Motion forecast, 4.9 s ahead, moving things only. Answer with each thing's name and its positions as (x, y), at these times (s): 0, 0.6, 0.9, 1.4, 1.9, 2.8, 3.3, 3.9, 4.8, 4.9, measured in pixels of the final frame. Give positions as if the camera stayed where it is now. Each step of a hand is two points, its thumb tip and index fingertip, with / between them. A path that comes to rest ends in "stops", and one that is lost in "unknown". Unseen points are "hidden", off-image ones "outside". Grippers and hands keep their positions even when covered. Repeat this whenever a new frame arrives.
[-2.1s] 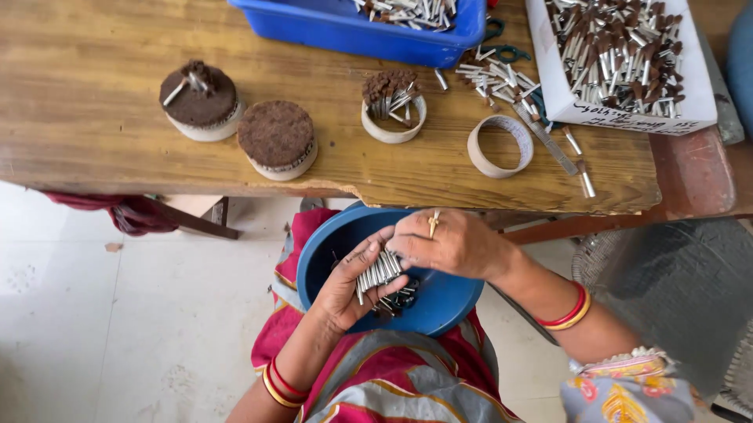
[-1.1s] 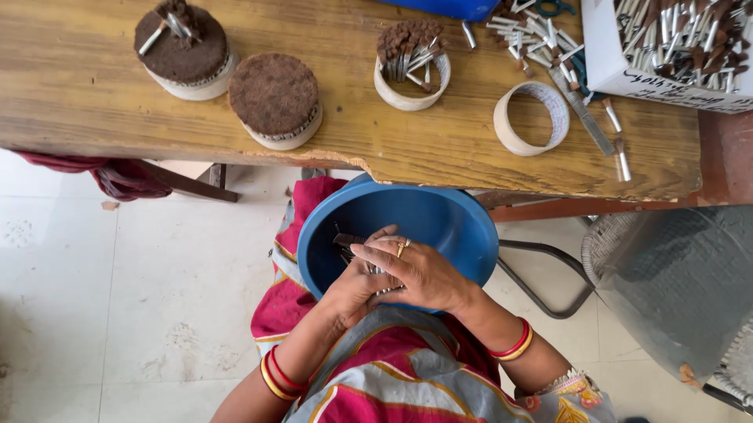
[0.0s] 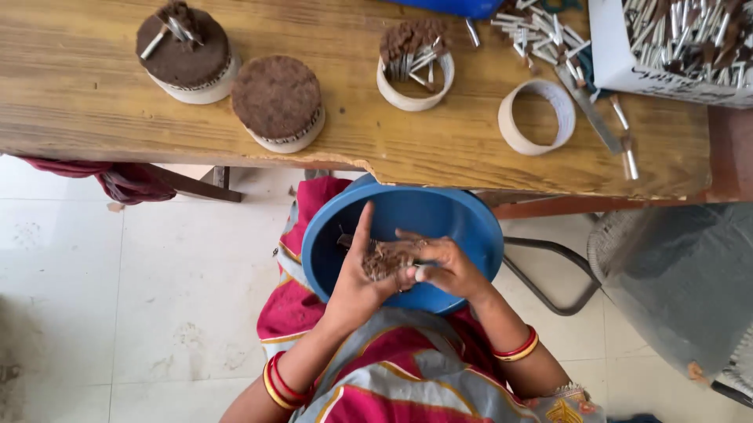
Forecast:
bundle of metal-ferrule brush heads: (381, 261) (380, 279) (373, 263) (371, 263) (368, 261) (367, 260) (361, 264) (352, 259) (352, 271) (357, 269)
dark green-handled scissors: hidden hidden hidden hidden hidden hidden hidden (406, 276) (421, 268) (421, 270)
left hand: (409, 284)/(370, 215) (396, 280)/(399, 229) (406, 276)/(389, 217) (401, 277)/(387, 225) (394, 270)/(383, 224) (392, 267)/(385, 226) (382, 269)/(381, 237) (365, 255)/(369, 232) (377, 282)/(379, 224) (379, 281)/(380, 224)
right hand: (417, 280)/(390, 257) (372, 312)/(368, 254) (401, 265)/(402, 260) (400, 255)/(397, 255) (408, 240)/(405, 240) (405, 237)/(402, 238) (390, 254)/(389, 251) (418, 294)/(413, 266) (451, 298)/(432, 265) (446, 298)/(428, 271)

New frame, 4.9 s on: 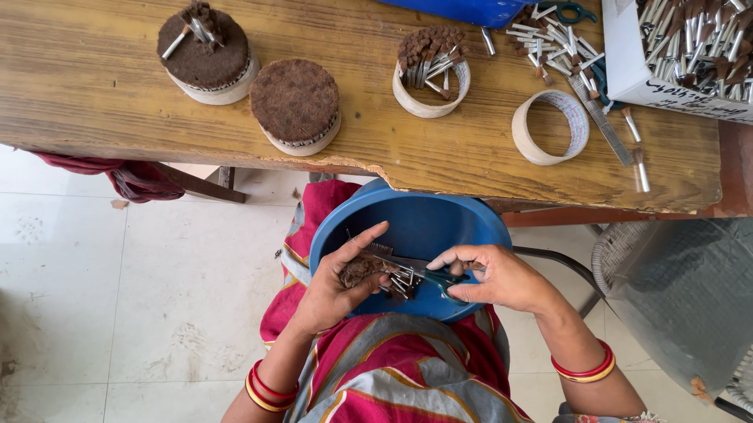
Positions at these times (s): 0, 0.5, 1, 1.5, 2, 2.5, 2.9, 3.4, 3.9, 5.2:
bundle of metal-ferrule brush heads: (361, 270) (381, 270) (376, 272) (371, 266) (371, 266) (349, 259) (344, 261) (361, 254) (370, 265) (377, 262)
dark green-handled scissors: (426, 271) hidden hidden hidden hidden hidden (415, 257) stops
left hand: (384, 283)/(385, 225) (401, 279)/(396, 228) (400, 280)/(395, 227) (386, 262)/(381, 230) (394, 272)/(388, 230) (371, 260)/(371, 233) (362, 260)/(359, 228) (374, 257)/(375, 231) (396, 272)/(387, 222) (406, 272)/(400, 221)
right hand: (451, 300)/(433, 273) (426, 248)/(414, 251) (423, 244)/(416, 250) (430, 230)/(422, 236) (397, 264)/(394, 260) (406, 262)/(406, 264) (410, 286)/(416, 280) (489, 126)/(493, 98) (410, 254)/(403, 236) (402, 262)/(399, 260)

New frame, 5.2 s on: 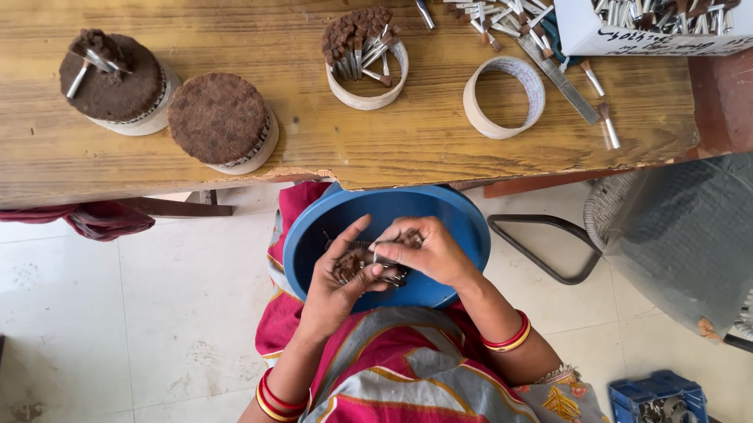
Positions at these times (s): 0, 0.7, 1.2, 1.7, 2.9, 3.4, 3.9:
bundle of metal-ferrule brush heads: (352, 264) (342, 265) (343, 264) (331, 261) (345, 266) (355, 267) (354, 270)
left hand: (382, 271)/(370, 219) (372, 267)/(363, 221) (366, 263)/(359, 223) (356, 253)/(352, 214) (351, 247)/(354, 221) (371, 270)/(362, 221) (374, 277)/(362, 221)
right hand: (377, 261)/(374, 258) (377, 249)/(375, 249) (389, 223)/(393, 231) (350, 232)/(354, 230) (369, 268)/(365, 255) (379, 259)/(374, 254) (379, 265)/(373, 260)

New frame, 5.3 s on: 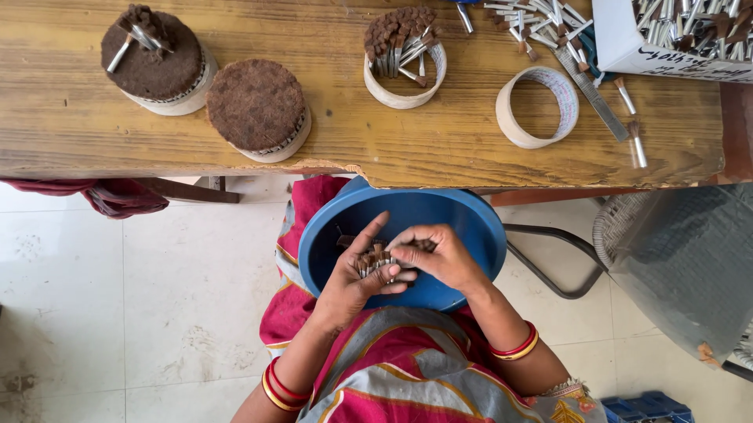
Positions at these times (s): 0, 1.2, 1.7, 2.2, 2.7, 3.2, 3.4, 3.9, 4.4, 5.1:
bundle of metal-ferrule brush heads: (374, 262) (360, 250) (353, 246) (377, 249) (360, 253) (366, 269) (370, 271) (370, 271) (380, 274) (394, 268)
left hand: (393, 267)/(383, 216) (369, 244)/(354, 221) (369, 249)/(363, 221) (375, 250)/(376, 225) (366, 258)/(364, 232) (391, 274)/(379, 248) (394, 279)/(383, 253) (386, 274)/(381, 232) (394, 285)/(380, 227) (400, 280)/(388, 227)
right hand: (396, 253)/(392, 252) (426, 207)/(419, 223) (405, 246)/(407, 239) (409, 282)/(416, 266) (391, 265)/(384, 257) (397, 254)/(394, 253) (406, 240)/(404, 238) (466, 212)/(462, 227) (408, 253)/(402, 255) (416, 254)/(405, 256)

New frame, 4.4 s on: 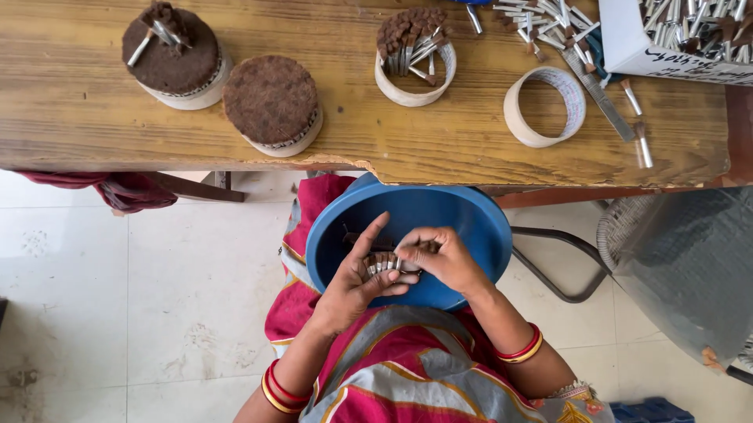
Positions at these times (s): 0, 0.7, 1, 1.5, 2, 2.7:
bundle of metal-ferrule brush heads: (381, 263) (395, 257) (402, 256) (408, 256) hidden hidden
bundle of brown-bristled brush heads: (412, 39) (412, 39) (412, 39) (412, 39) (412, 39) (400, 55)
left hand: (395, 272)/(383, 216) (401, 269)/(390, 217) (403, 271)/(389, 214) (396, 263)/(387, 211) (391, 232)/(393, 196) (365, 96)/(352, 60)
right hand: (409, 243)/(403, 246) (418, 244)/(406, 247) (406, 240)/(400, 242) (410, 240)/(406, 246) outside (369, 73)/(388, 27)

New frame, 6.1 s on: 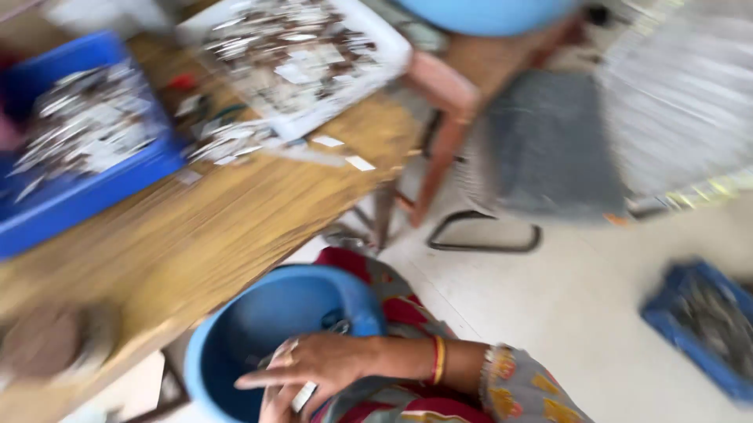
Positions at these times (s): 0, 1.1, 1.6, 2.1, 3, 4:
bundle of brown-bristled brush heads: (301, 395) outside outside outside outside outside
left hand: (296, 385)/(302, 363) outside/(271, 410) outside/(264, 418) outside/(276, 417) outside/(274, 397) (302, 412)/(280, 406)
right hand: (308, 412)/(251, 376) (313, 410)/(301, 395) (338, 403)/(337, 392) (341, 416)/(338, 405) outside/(302, 418) (318, 414)/(313, 408)

